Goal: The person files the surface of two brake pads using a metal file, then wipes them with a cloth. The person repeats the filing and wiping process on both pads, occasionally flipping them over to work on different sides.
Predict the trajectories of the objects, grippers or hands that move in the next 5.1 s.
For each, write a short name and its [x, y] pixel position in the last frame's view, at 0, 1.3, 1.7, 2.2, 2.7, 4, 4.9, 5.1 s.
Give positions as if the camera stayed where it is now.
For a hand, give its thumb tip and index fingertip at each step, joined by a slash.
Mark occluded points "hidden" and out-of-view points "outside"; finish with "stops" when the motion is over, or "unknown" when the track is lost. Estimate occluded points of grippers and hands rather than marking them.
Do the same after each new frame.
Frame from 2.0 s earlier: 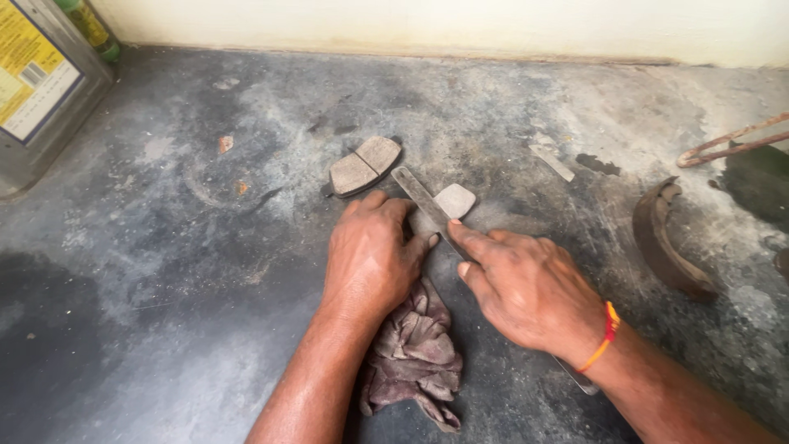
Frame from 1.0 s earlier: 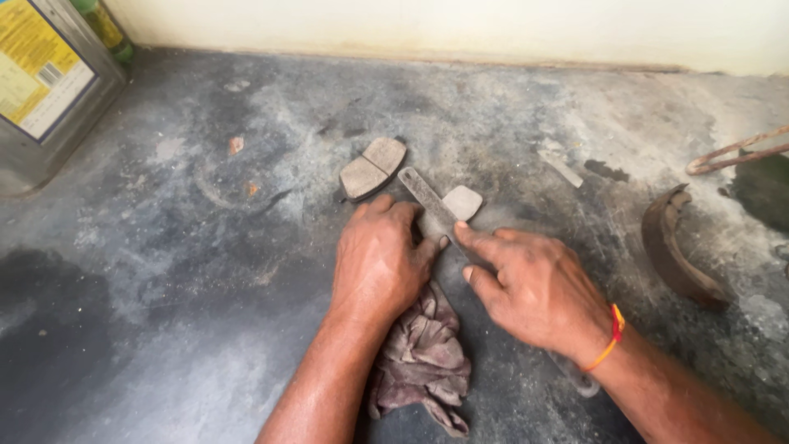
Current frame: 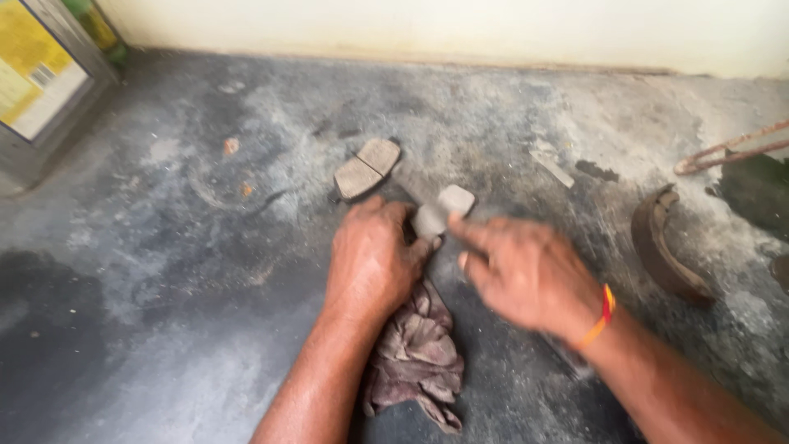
flat metal file: [488, 266] [483, 274] [517, 245] [503, 212] [484, 196] [455, 216] [508, 195] [507, 208]
left hand: [433, 248]/[409, 218] [430, 247]/[409, 217] [436, 250]/[410, 219] [442, 256]/[417, 214] [441, 253]/[414, 223] [444, 252]/[419, 230] [408, 223]/[404, 205] [429, 242]/[391, 204]
right hand: [468, 260]/[457, 220] [460, 255]/[453, 217] [501, 219]/[489, 196] [506, 213]/[504, 186] [468, 195]/[476, 179] [463, 223]/[463, 219] [498, 198]/[491, 182] [469, 203]/[466, 200]

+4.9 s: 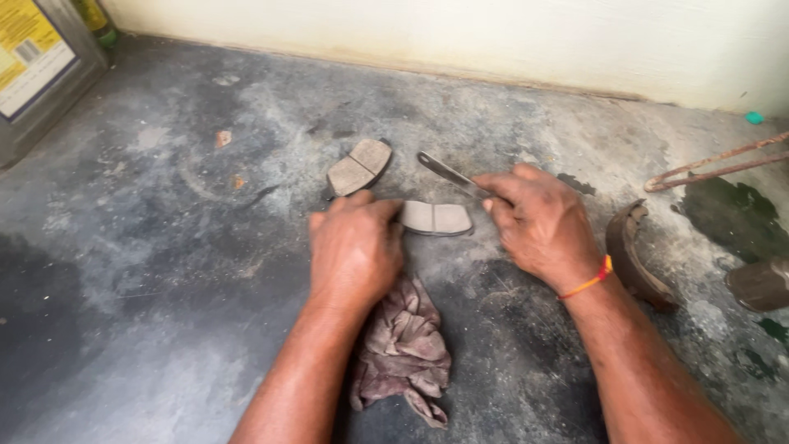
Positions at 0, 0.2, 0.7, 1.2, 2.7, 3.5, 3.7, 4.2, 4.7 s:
flat metal file: [496, 200] [494, 213] [488, 216] [484, 219] [487, 215] [484, 228] [483, 220] [482, 231] [478, 218]
left hand: [400, 222]/[396, 204] [419, 240]/[384, 202] [442, 248]/[382, 150] [438, 248]/[419, 179] [428, 239]/[425, 205] stops
right hand: [486, 202]/[479, 187] [459, 206]/[455, 203] [448, 210]/[445, 204] [451, 218]/[444, 211] [447, 211]/[444, 207] [448, 221]/[442, 220] [447, 213]/[451, 216] [443, 229]/[442, 230] [432, 212]/[437, 212]

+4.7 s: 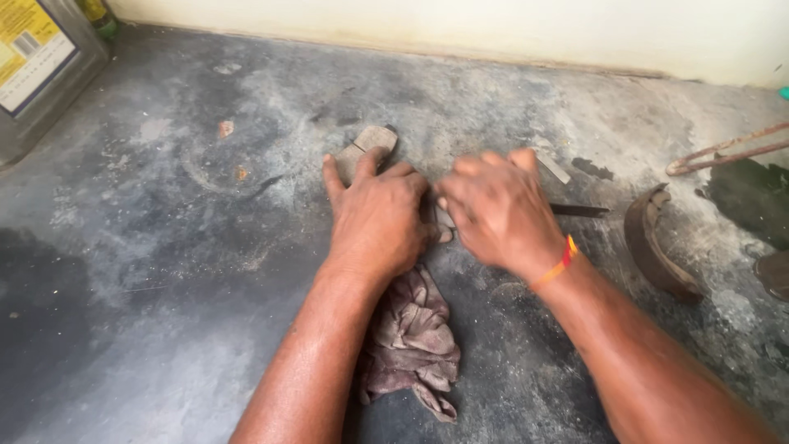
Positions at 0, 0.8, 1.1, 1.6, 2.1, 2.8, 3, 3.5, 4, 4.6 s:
flat metal file: [491, 202] [481, 203] [481, 211] [479, 189] [461, 197] [461, 192] [455, 200] [450, 212] [449, 219] [474, 200]
grey grooved brake pad: [441, 218] [435, 214] [435, 214] [435, 214] [435, 214] [435, 214] [435, 214] [419, 222] [410, 228] [421, 219]
left hand: [439, 231]/[430, 191] [431, 235]/[427, 183] [395, 211]/[399, 185] [379, 195]/[378, 189] [407, 221]/[408, 175] [410, 243]/[380, 229] [439, 266]/[390, 228] [430, 258]/[375, 212] [422, 251]/[371, 216] [424, 242]/[376, 215]
right hand: [441, 196]/[447, 197] [476, 207]/[462, 176] [485, 212]/[472, 184] [482, 196]/[483, 191] [458, 198]/[460, 192] [443, 193]/[445, 188] [444, 199]/[445, 198] [443, 210]/[440, 199] [440, 223]/[444, 219] [463, 200]/[457, 189]

